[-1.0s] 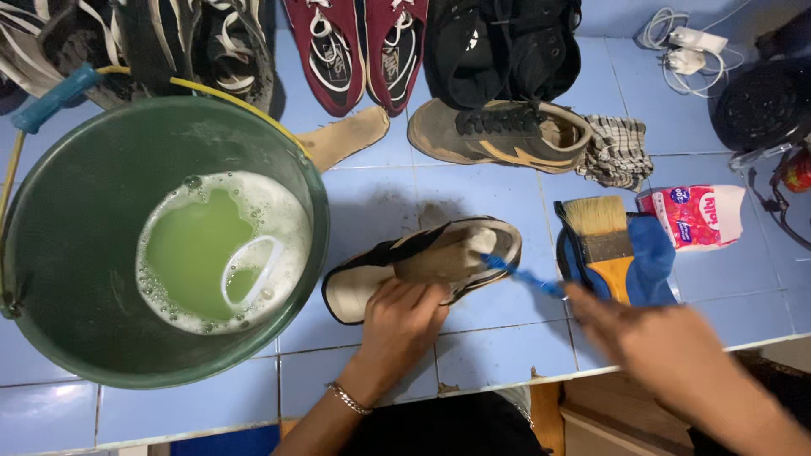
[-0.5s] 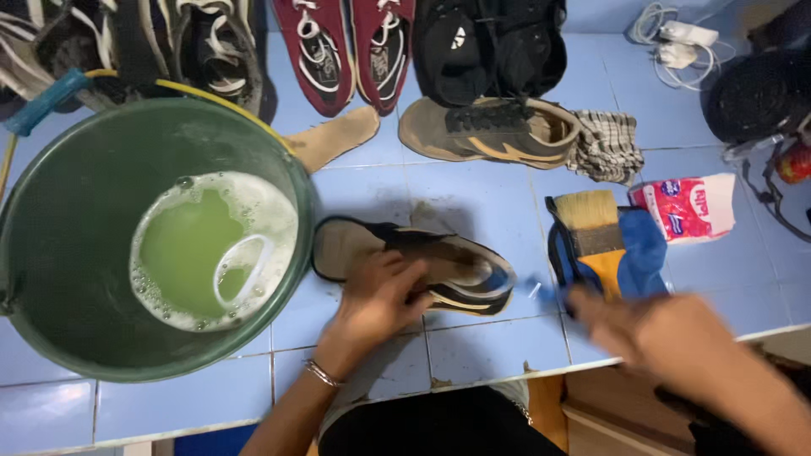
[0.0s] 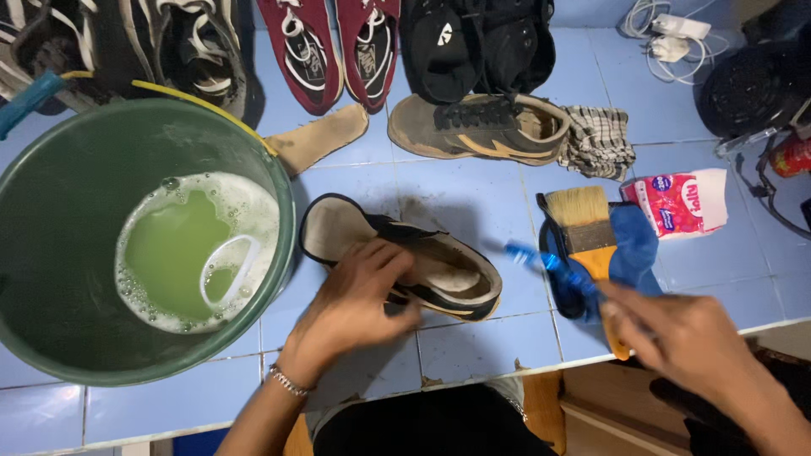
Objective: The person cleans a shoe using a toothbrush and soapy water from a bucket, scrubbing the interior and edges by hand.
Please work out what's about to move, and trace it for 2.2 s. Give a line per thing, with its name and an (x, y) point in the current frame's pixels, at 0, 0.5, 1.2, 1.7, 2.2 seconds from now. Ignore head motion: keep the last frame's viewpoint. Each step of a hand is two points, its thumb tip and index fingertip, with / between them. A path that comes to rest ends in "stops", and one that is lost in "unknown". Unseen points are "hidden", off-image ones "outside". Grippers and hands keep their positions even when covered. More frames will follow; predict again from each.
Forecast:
blue toothbrush: (564, 270) (534, 295) (528, 308) (515, 311) (516, 315)
left hand: (420, 303)/(409, 281) (454, 287)/(474, 237) (447, 302)/(475, 246) (448, 303)/(475, 243) (453, 309)/(477, 244)
right hand: (611, 323)/(592, 289) (583, 320)/(575, 304) (589, 326)/(576, 327) (569, 324)/(563, 327) (574, 329)/(564, 331)

